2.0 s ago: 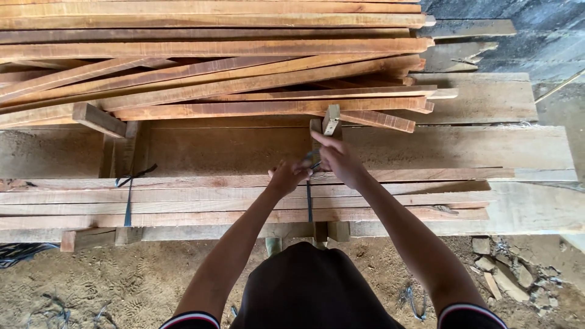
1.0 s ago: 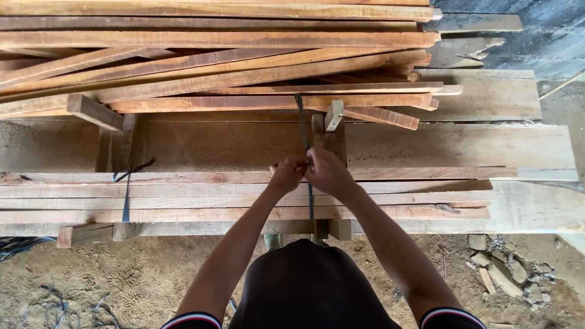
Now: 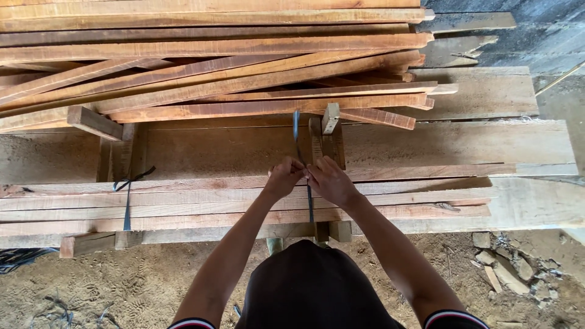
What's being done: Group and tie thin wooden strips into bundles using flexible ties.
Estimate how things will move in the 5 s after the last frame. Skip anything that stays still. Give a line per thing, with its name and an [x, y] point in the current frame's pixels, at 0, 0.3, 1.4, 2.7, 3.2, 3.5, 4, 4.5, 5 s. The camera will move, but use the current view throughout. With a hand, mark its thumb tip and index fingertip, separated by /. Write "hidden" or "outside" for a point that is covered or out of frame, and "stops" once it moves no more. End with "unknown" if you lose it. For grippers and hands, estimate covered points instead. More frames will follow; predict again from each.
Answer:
left hand: [305, 173]/[299, 170] [304, 179]/[296, 169] [307, 173]/[299, 169] [302, 178]/[299, 177] [308, 177]/[299, 176] [309, 174]/[302, 175] [307, 180]/[303, 182] [309, 176]/[300, 184] [309, 178]/[306, 180]
right hand: [310, 173]/[310, 172] [312, 178]/[312, 173] [314, 172]/[313, 174] [319, 167]/[322, 163] [310, 160]/[312, 156] [311, 150]/[308, 155] [304, 148]/[306, 156] [303, 142]/[305, 154] [298, 144]/[309, 150]

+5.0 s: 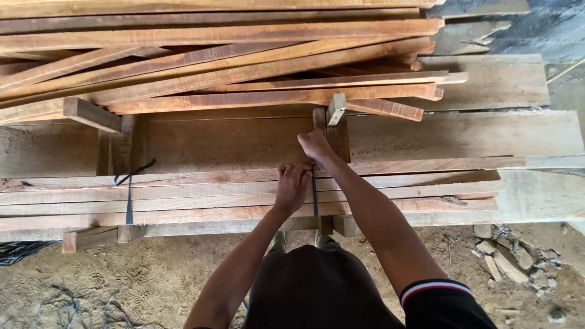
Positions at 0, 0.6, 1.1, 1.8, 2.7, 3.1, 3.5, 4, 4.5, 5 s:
bundle of pale wooden strips: [214, 196] [214, 196] [223, 195] [232, 185] [220, 196] [219, 192] [226, 186] [229, 162] [223, 161] [220, 161]
dark blue plastic tie: [314, 179] [316, 179] [326, 206] [324, 147] [323, 170] [325, 168] [326, 165] hidden hidden hidden
left hand: [313, 172]/[309, 174] [302, 174]/[305, 170] [263, 163]/[256, 168] [260, 170]/[251, 146] [176, 197]/[182, 185] [173, 198]/[178, 185] [179, 202]/[186, 176] [173, 164]/[181, 139] [165, 179]/[161, 138] [169, 178]/[161, 136]
right hand: [300, 137]/[311, 143] [314, 130]/[315, 144] [304, 147]/[313, 150] [309, 172]/[315, 151] [308, 209]/[303, 181] [313, 208]/[304, 177] [316, 206]/[306, 173] [325, 176]/[323, 144] [309, 186]/[315, 132] [301, 183]/[313, 131]

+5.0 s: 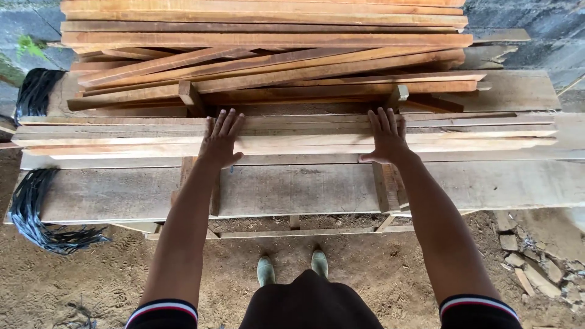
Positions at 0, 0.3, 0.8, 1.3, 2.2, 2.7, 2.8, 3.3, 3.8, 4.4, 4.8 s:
left hand: [240, 155]/[241, 115] [248, 152]/[243, 112] [280, 143]/[262, 115] [283, 141]/[261, 120] [279, 142]/[264, 117] [299, 148]/[298, 113] [296, 146]/[295, 113] [291, 144]/[294, 114] [294, 144]/[295, 115] [331, 146]/[331, 115] [338, 147]/[336, 116]
right hand: [359, 159]/[371, 111] [355, 155]/[373, 111] [341, 139]/[359, 117] [340, 138]/[359, 117] [343, 140]/[358, 119] [342, 138]/[357, 116] [347, 142]/[352, 113] [352, 139]/[348, 109] [350, 140]/[351, 113] [393, 143]/[389, 110] [453, 145]/[452, 115]

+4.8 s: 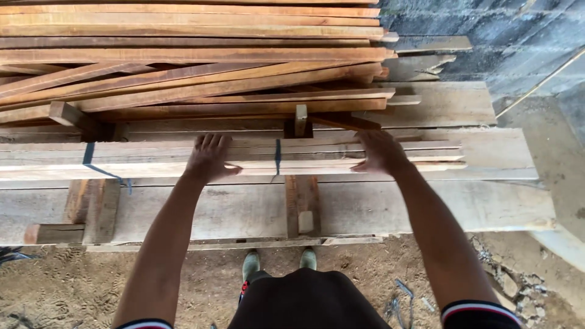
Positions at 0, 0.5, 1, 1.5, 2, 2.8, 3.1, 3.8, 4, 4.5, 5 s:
bundle of pale wooden strips: [175, 158] [176, 159] [177, 160] [182, 160] [179, 157] [182, 162] [180, 162] [171, 154] [175, 157] [187, 154] [193, 155]
left hand: [237, 172]/[230, 140] [301, 171]/[303, 139] [299, 171]/[303, 142] [299, 171]/[302, 143] [294, 169]/[300, 142] [296, 172]/[303, 145] [296, 172]/[303, 144] [212, 173]/[200, 139] [213, 174]/[203, 141] [209, 169]/[208, 138] [187, 169]/[185, 140]
right hand: [358, 171]/[358, 139] [367, 170]/[357, 139] [374, 168]/[366, 138] [363, 173]/[365, 136] [362, 166]/[365, 137] [335, 167]/[345, 143] [336, 169]/[345, 142] [334, 167]/[343, 138] [331, 163]/[342, 136] [247, 172]/[239, 138] [244, 168]/[239, 137]

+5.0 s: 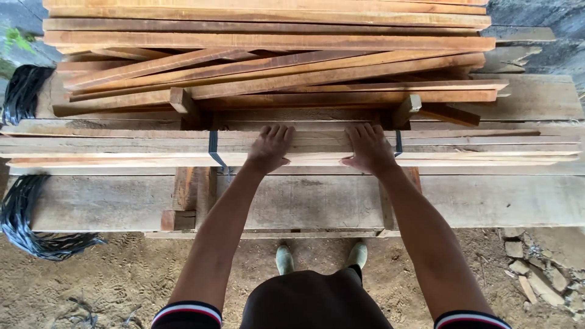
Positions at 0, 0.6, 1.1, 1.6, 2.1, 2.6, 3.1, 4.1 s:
bundle of pale wooden strips: [294, 148] [296, 146] [295, 144] [301, 144] [288, 150] [286, 151] [290, 150] [267, 157]
left hand: [282, 162]/[289, 132] [285, 161]/[291, 130] [288, 156]/[290, 129] [228, 161]/[224, 125] [163, 166]/[158, 133] [166, 167]/[162, 134] [167, 164]/[158, 132] [150, 169]/[148, 134]
right hand: [345, 162]/[347, 131] [346, 157]/[349, 129] [339, 156]/[350, 129] [282, 161]/[293, 130] [228, 165]/[240, 136] [226, 166]/[235, 137] [224, 163]/[242, 134] [214, 166]/[220, 137]

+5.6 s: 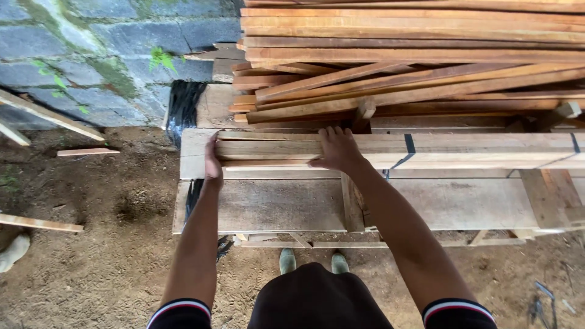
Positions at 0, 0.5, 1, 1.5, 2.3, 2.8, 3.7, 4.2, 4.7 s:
left hand: [211, 141]/[219, 131] [194, 136]/[214, 128] [195, 136]/[215, 128] [206, 147]/[215, 142] [212, 128]/[223, 122] [290, 136]/[283, 130] [358, 160]/[361, 130] [361, 159]/[369, 127] [361, 162]/[364, 129]
right hand: [310, 164]/[323, 135] [284, 162]/[291, 129] [271, 158]/[279, 130] [273, 156]/[279, 129] [270, 159]/[279, 129] [287, 161]/[290, 130] [397, 160]/[402, 128] [399, 155]/[403, 127] [400, 156]/[405, 128]

